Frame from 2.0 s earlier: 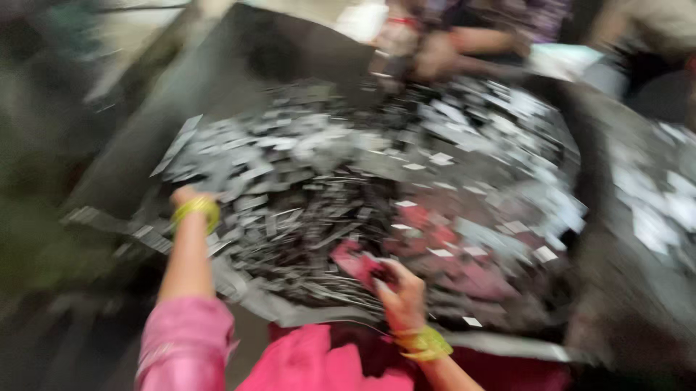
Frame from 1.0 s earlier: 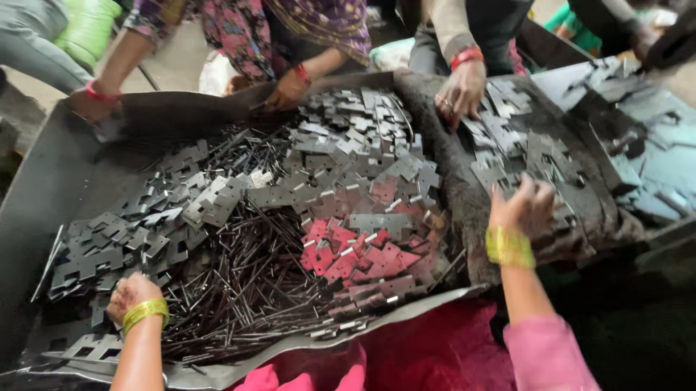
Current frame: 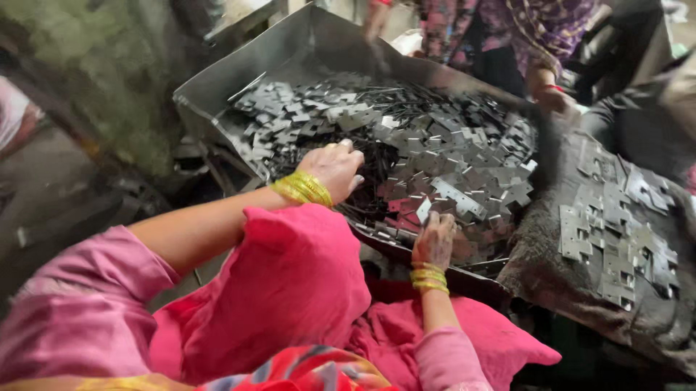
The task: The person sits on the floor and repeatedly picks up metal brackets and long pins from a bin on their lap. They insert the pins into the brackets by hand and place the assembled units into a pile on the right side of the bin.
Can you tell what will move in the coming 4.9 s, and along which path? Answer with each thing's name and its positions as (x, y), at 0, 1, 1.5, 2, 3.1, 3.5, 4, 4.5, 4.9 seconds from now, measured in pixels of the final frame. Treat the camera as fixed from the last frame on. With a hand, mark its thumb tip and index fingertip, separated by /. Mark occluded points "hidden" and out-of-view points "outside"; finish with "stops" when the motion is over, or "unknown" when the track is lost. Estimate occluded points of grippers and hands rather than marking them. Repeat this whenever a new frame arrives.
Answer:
notched steel hinge leaf: (428, 214) (376, 204) (469, 184) (456, 272) (415, 230) (406, 227) (417, 232) (415, 230) (406, 227)
long steel pin: hidden hidden (430, 177) (450, 267) (415, 230) (402, 216) (411, 221) (410, 221) (414, 210)
left hand: (362, 180)/(355, 164) (262, 173)/(264, 175) (314, 137)/(312, 142) (365, 199)/(362, 204) (393, 220)/(408, 217) (384, 226)/(388, 216) (399, 233)/(396, 210) (398, 227)/(400, 213) (398, 225)/(400, 215)
right hand: (429, 222)/(433, 213) (371, 199)/(374, 203) (445, 180)/(458, 184) (467, 258)/(462, 251) (435, 223)/(410, 208) (413, 223)/(409, 216) (428, 233)/(415, 222) (428, 227)/(414, 214) (421, 215)/(426, 205)

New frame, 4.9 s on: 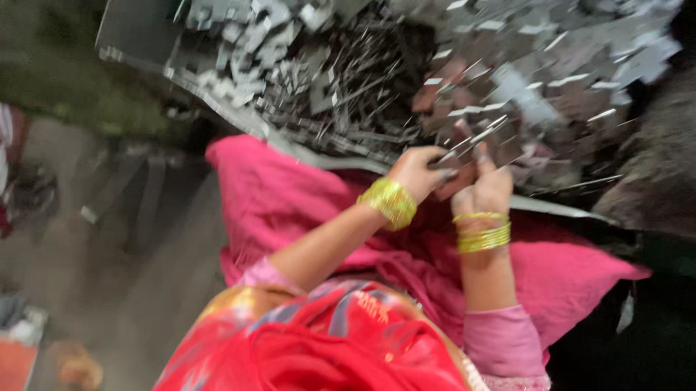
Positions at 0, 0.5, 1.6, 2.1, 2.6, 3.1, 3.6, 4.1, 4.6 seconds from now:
notched steel hinge leaf: (463, 168) (458, 195) (413, 172) (344, 103) (474, 77) (522, 199) (464, 183) (474, 179) (489, 177)
notched steel hinge leaf: hidden hidden hidden hidden hidden (434, 93) (448, 143) (467, 168) (488, 172)
long steel pin: (470, 141) (467, 187) hidden hidden hidden (513, 192) (457, 176) (471, 156) (489, 174)
left hand: (452, 170)/(451, 153) (405, 144)/(405, 131) (396, 152)/(395, 154) (319, 124)/(318, 119) (398, 102)/(392, 93) (435, 98)/(427, 84) (428, 136)/(430, 124) (453, 187)/(455, 176) (468, 167)/(484, 148)
right hand: (483, 146)/(487, 126) (480, 209)/(483, 187) (426, 184)/(406, 142) (336, 102)/(335, 101) (458, 94)/(457, 83) (533, 177)/(522, 165) (494, 159)/(467, 146) (480, 162)/(502, 139) (513, 196)/(512, 164)

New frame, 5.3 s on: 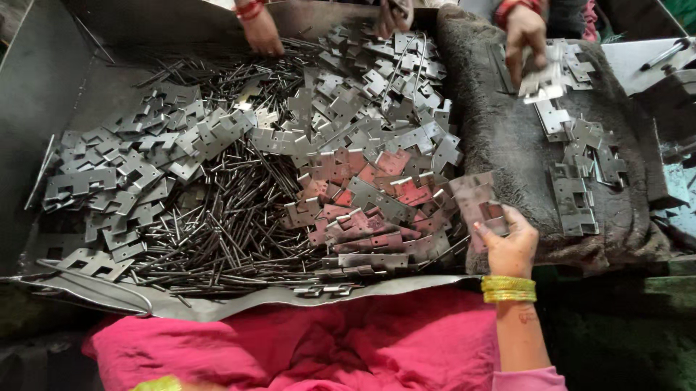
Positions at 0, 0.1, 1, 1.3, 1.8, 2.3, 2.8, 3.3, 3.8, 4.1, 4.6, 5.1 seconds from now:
notched steel hinge leaf: (476, 209) (488, 195) hidden hidden hidden hidden hidden hidden hidden hidden hidden hidden
notched steel hinge leaf: (485, 204) (495, 193) hidden hidden hidden hidden hidden hidden hidden hidden hidden hidden
left hand: (259, 306)/(257, 284) (252, 303)/(249, 283) (395, 353)/(392, 333) (398, 353)/(396, 335) (295, 263)/(297, 251) (215, 236)/(210, 235) (164, 232)/(129, 223) (146, 229)/(146, 231) (47, 213)/(7, 251) (46, 214)/(53, 247) (36, 208)/(2, 226) (145, 267)/(141, 269)
right hand: (477, 221)/(488, 203) (489, 208)/(503, 190) (486, 378)/(480, 356) (476, 369)/(471, 351) (361, 346)/(353, 337) (297, 298)/(299, 283) (299, 302)/(306, 285) (297, 303)/(305, 287) (309, 294)/(312, 279) (303, 296)/(306, 281) (300, 299)/(306, 283) (292, 327)/(298, 311)

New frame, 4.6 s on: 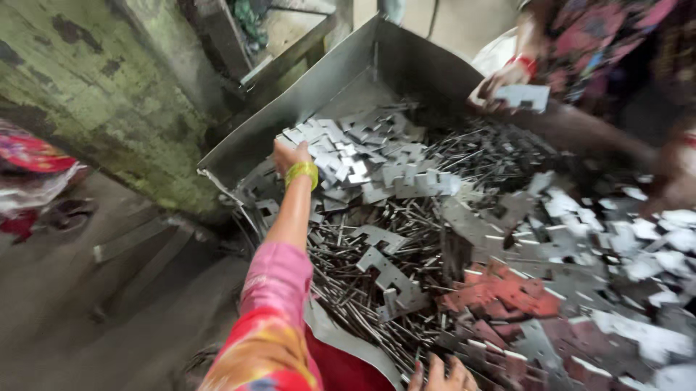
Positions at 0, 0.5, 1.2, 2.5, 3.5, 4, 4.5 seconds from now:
notched steel hinge leaf: hidden hidden hidden (513, 280) outside outside hidden
left hand: (306, 139)/(282, 137) (342, 232)/(337, 229) (398, 315)/(429, 283) (509, 288)/(515, 275) outside (415, 315)/(396, 292) outside/(454, 382)
right hand: (419, 354)/(434, 345) (416, 383)/(429, 374) outside outside outside outside outside

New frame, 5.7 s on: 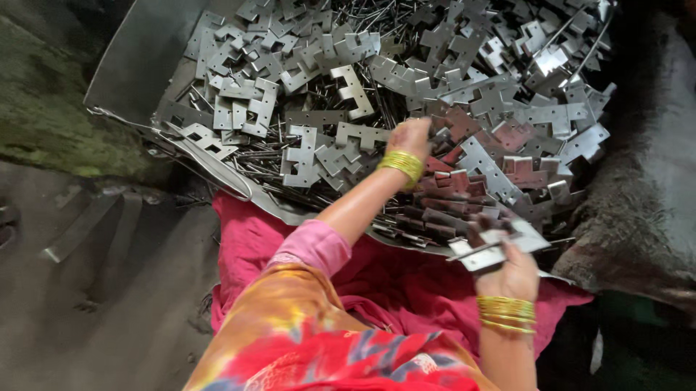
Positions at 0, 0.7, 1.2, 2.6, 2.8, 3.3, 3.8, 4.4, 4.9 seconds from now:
notched steel hinge leaf: (502, 247) (391, 214) (415, 217) (394, 211) (392, 209) (404, 227) hidden hidden hidden
notched steel hinge leaf: (431, 130) (369, 176) (408, 208) (380, 187) (388, 204) (405, 221) hidden hidden hidden
long steel pin: (484, 249) (382, 213) (406, 215) (385, 209) hidden hidden hidden hidden hidden
notched steel hinge leaf: hidden hidden hidden hidden hidden hidden hidden (397, 127) (425, 137)
left hand: (424, 133)/(424, 122) (352, 184)/(352, 165) (350, 148)/(346, 149) (364, 183)/(360, 173) (372, 217)/(364, 203) (393, 208)/(400, 196) (348, 127)/(351, 121) (312, 177)/(309, 171) (326, 161)/(326, 156)
right hand: (509, 229)/(504, 216) (395, 192)/(385, 188) (413, 206)/(411, 187) (411, 188)/(395, 182) (390, 195)/(388, 186) (418, 237)/(422, 218) (672, 171)/outside (399, 140)/(394, 136) (415, 140)/(418, 140)

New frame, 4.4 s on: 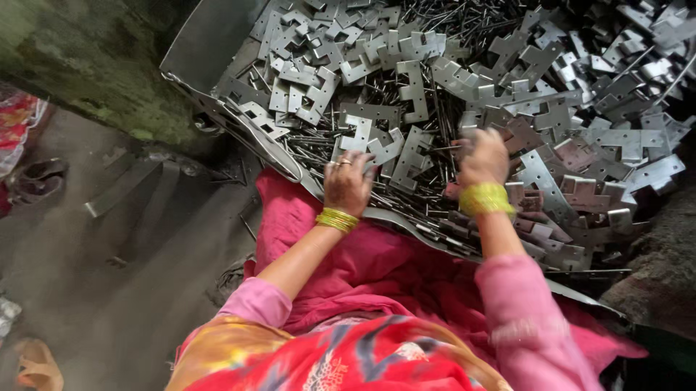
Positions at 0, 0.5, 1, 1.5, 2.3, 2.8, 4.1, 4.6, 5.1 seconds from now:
notched steel hinge leaf: (471, 128) (500, 143) (517, 278) (467, 222) (438, 214) (447, 210) (483, 219) outside hidden
notched steel hinge leaf: hidden hidden hidden hidden (438, 198) (446, 203) (487, 215) outside hidden
long steel pin: hidden hidden (515, 266) (460, 217) hidden hidden hidden hidden hidden
left hand: (377, 164)/(374, 157) (393, 151)/(393, 146) (485, 120)/(487, 113) (415, 121)/(412, 117) (416, 217)/(412, 194) (428, 213)/(418, 203) (377, 174)/(381, 156) (369, 153)/(374, 137) (398, 198)/(399, 186)
right hand: (471, 142)/(465, 137) (489, 145)/(491, 145) (523, 255)/(517, 246) (468, 203)/(465, 194) (469, 194)/(445, 184) (467, 197)/(450, 183) (514, 242)/(521, 224) outside (487, 140)/(483, 132)

